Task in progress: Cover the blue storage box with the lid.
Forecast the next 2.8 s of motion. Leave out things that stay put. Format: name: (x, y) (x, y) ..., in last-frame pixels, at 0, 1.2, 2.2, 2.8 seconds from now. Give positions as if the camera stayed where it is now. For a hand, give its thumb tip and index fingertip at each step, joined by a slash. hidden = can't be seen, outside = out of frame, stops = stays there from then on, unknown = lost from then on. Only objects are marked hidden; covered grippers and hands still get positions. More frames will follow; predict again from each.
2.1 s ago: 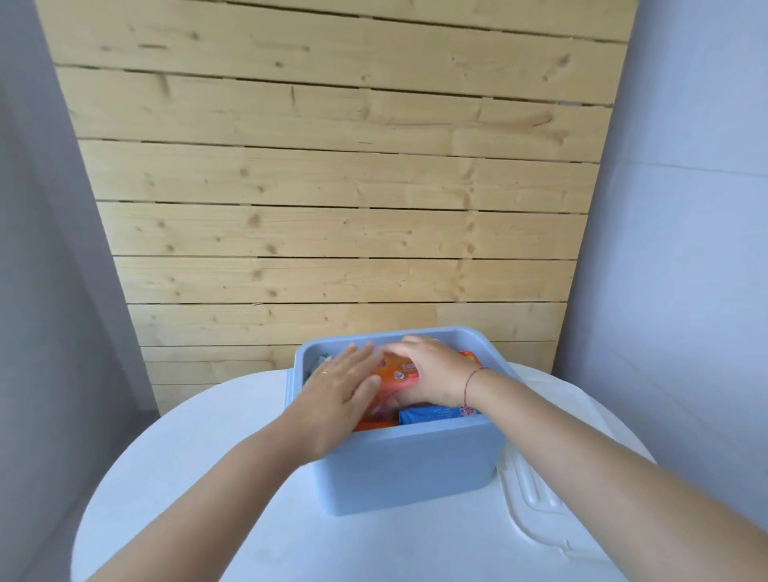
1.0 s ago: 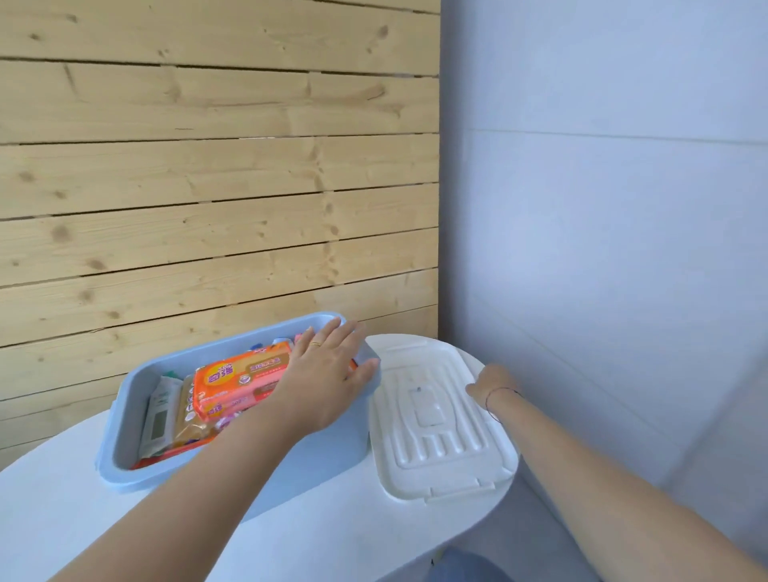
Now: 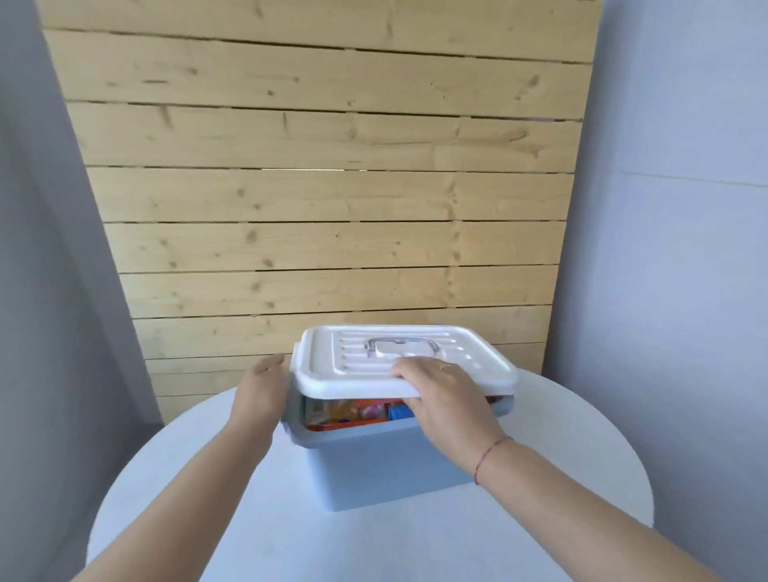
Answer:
white box lid: (402, 358) (396, 381) (390, 360) (391, 355)
blue storage box: (402, 434) (402, 434) (393, 413) (392, 406)
left hand: (283, 369)/(301, 357) (305, 374)/(296, 391) (311, 359)/(294, 338) (306, 359)/(297, 332)
right hand: (415, 393)/(393, 373) (466, 349)/(477, 359) (473, 357)/(477, 336) (473, 354)/(477, 332)

